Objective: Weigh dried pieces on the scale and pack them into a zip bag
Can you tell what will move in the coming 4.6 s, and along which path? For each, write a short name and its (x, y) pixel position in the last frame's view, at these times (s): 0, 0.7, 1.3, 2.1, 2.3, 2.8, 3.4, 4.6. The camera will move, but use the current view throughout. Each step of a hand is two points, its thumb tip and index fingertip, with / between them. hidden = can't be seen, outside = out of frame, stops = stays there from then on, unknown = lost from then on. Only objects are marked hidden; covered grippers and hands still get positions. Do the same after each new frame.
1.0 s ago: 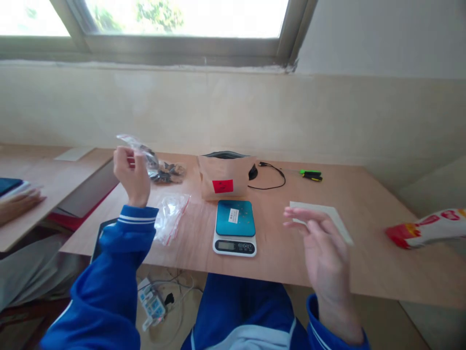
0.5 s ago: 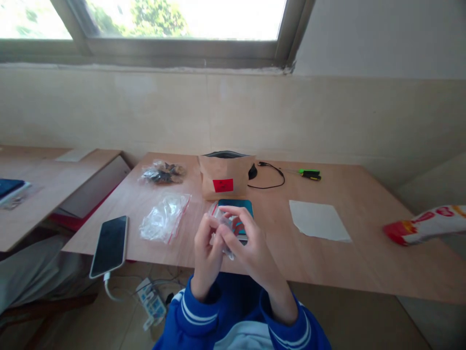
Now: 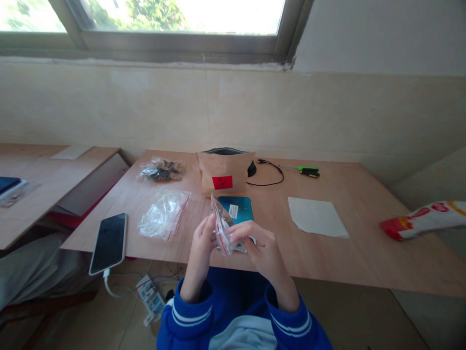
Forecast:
clear zip bag: (222, 226) (221, 208) (216, 215) (222, 224) (239, 220) (220, 211) (211, 152) (223, 122)
bunch of dark and tan dried pieces: (226, 222) (221, 212) (212, 217) (213, 221) (242, 219) (223, 224) (206, 167) (225, 134)
left hand: (213, 216)/(220, 227) (240, 232)/(241, 232) (233, 237)/(238, 239) (225, 234)/(222, 254) (219, 235)/(218, 253) (204, 209)/(218, 198) (193, 141)/(200, 154) (217, 104)/(219, 108)
right hand: (239, 231)/(231, 244) (238, 218)/(236, 213) (234, 221)/(226, 218) (243, 220)/(240, 220) (264, 200)/(264, 201) (240, 195)/(240, 190) (216, 163)/(208, 147) (231, 121)/(225, 118)

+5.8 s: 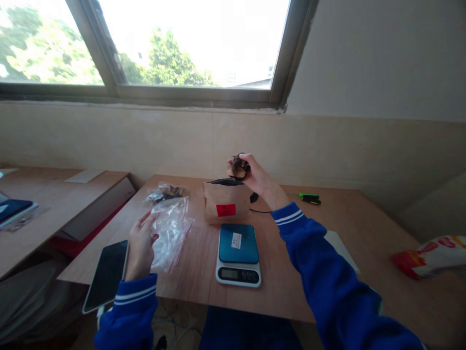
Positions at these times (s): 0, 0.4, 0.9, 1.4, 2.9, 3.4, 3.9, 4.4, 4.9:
clear zip bag: (169, 216) (163, 230) stops
clear zip bag: hidden hidden hidden hidden hidden hidden (176, 195) (178, 194) (178, 181)
bunch of dark and tan dried pieces: (238, 167) (233, 170) (232, 172) (230, 179) hidden hidden hidden hidden hidden
left hand: (157, 216)/(154, 210) (196, 207)/(201, 194) (222, 197)/(227, 194) (221, 192)/(221, 190) (223, 190)/(223, 191) (202, 186)/(206, 184) (188, 198)/(181, 189) (187, 197)/(183, 192) (176, 178)/(179, 179)
right hand: (238, 154)/(239, 158) (228, 164)/(230, 161) (225, 171)/(227, 165) (223, 183)/(218, 183) (266, 199)/(266, 194) (264, 193)/(259, 190) (300, 255)/(293, 253) (306, 256)/(297, 255) (301, 253)/(293, 253)

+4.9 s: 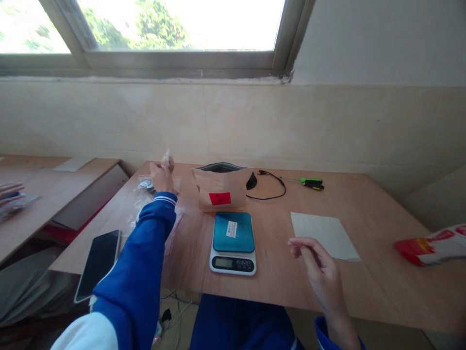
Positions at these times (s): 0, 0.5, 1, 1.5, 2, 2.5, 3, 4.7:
clear zip bag: (167, 167) (185, 228) (234, 231) (237, 250) (244, 248) (250, 239) (289, 255) (236, 252)
bunch of tan dried slices: hidden (179, 237) (236, 240) (237, 252) (243, 253) (249, 249) (284, 261) (224, 250)
left hand: (165, 164)/(170, 166) (150, 225)/(166, 220) (231, 249)/(235, 249) (245, 255)/(252, 267) (258, 262)/(259, 275) (261, 239)/(255, 257) (292, 252)/(283, 266) (218, 251)/(217, 241)
right hand: (301, 245)/(291, 244) (244, 239)/(234, 217) (251, 248)/(241, 235) (260, 270)/(245, 251) (262, 275)/(252, 252) (262, 248)/(250, 240) (287, 248)/(285, 256) (255, 254)/(245, 242)

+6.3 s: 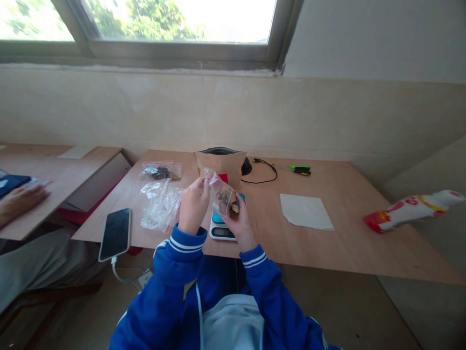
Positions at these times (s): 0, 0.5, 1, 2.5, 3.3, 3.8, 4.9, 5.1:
clear zip bag: (222, 193) (166, 185) (173, 195) (169, 199) stops
bunch of tan dried slices: (228, 202) (244, 205) (247, 203) hidden (222, 142) (223, 148) hidden hidden
left hand: (208, 179)/(213, 183) (150, 175)/(157, 173) (170, 198)/(165, 188) (227, 173)/(231, 167) (223, 166)/(225, 161) (221, 165)/(223, 160) (176, 163)/(172, 159) (180, 177)/(172, 169)
right hand: (234, 194)/(225, 191) (245, 195)/(241, 193) (247, 193)/(243, 191) unknown

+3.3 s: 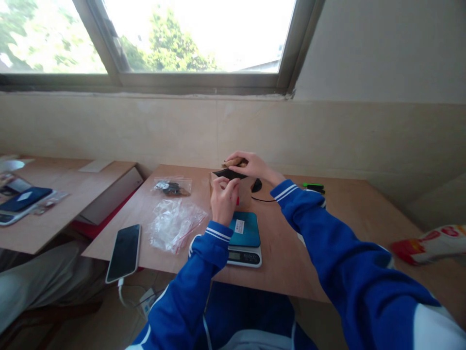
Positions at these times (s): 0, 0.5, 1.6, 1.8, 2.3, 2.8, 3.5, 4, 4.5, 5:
clear zip bag: (174, 187) (174, 187) (174, 187) (180, 187) (178, 180) (192, 193) (240, 235) (245, 236) (243, 240) (263, 242)
bunch of dark dried slices: (173, 188) (173, 188) hidden hidden hidden hidden hidden (246, 247) (247, 253) (256, 242)
left hand: (236, 186)/(238, 181) (234, 186)/(236, 180) (188, 180)/(184, 175) (190, 193)/(182, 185) (180, 179)/(179, 180) unknown
right hand: (229, 169)/(226, 163) (232, 173)/(229, 168) (283, 193)/(270, 197) (289, 225)/(277, 229) (310, 225)/(295, 228) (278, 211)/(253, 208) (250, 239)/(238, 227) (253, 244)/(244, 226) (255, 242)/(245, 233) (289, 231)/(289, 238)

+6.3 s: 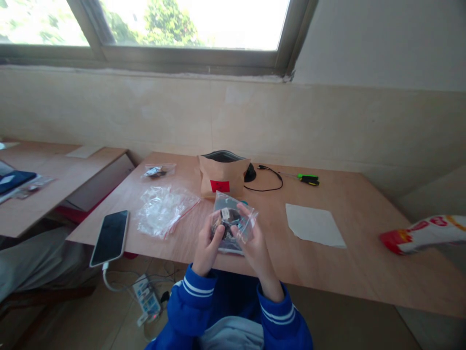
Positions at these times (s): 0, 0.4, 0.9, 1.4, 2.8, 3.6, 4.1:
clear zip bag: (232, 220) (235, 215) (235, 214) (230, 216) (151, 192) (164, 202) (156, 204)
bunch of dark dried slices: (229, 221) (234, 221) (237, 218) (232, 219) (256, 223) (253, 157) (228, 147)
left hand: (221, 223)/(225, 212) (222, 202)/(230, 200) (224, 202)/(229, 198) (218, 200)/(226, 200) (127, 194)/(126, 192) (183, 191)/(178, 182) (219, 176)/(223, 170)
right hand: (231, 226)/(238, 206) (241, 213)/(235, 209) (244, 214)/(239, 209) (238, 216)/(234, 211) (257, 217)/(256, 209) (254, 148)/(252, 141) (219, 145)/(217, 140)

